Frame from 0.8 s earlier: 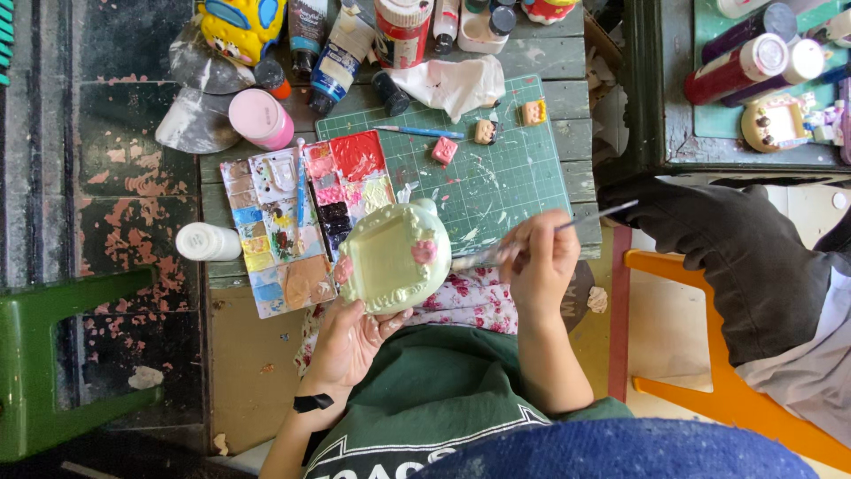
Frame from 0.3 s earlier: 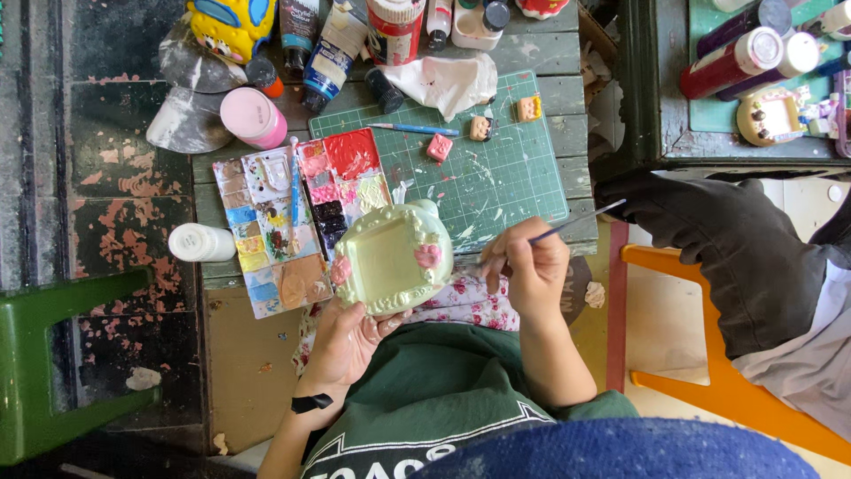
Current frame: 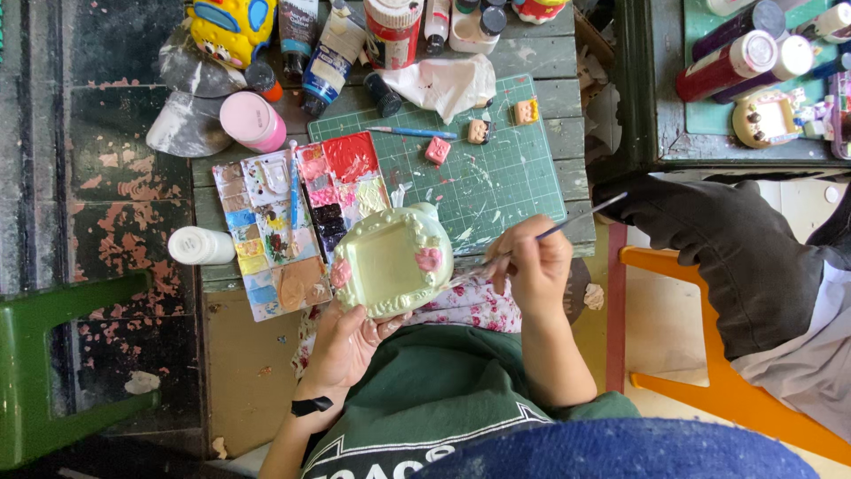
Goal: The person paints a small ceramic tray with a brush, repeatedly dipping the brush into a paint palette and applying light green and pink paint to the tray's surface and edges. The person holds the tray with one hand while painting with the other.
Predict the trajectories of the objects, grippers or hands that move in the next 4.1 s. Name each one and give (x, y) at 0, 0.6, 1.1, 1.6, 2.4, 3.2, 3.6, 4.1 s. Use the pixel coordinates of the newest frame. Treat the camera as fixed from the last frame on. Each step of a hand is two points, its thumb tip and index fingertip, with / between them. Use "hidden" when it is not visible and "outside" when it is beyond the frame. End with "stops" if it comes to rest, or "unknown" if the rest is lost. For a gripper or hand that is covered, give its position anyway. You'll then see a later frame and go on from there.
light green ceramic tray with pink flowers: (391, 261) (386, 265) (387, 270) (389, 274) (381, 286) (379, 288) (320, 285) (217, 302)
paintbrush with dark blue handle: (539, 237) (552, 226) (555, 226) (538, 223) (530, 238) (549, 231) (478, 242) (442, 226)
left hand: (362, 305)/(377, 270) (359, 311)/(371, 271) (356, 318)/(364, 273) (358, 322)/(371, 278) (350, 342)/(355, 285) (344, 344)/(354, 290) (248, 329)/(291, 274) (141, 360)/(172, 292)
right hand: (524, 229)/(513, 242) (543, 218)/(529, 233) (550, 212)/(536, 229) (542, 212)/(524, 227) (532, 226)/(515, 241) (558, 225)/(544, 224) (485, 239)/(488, 233) (423, 221)/(419, 216)

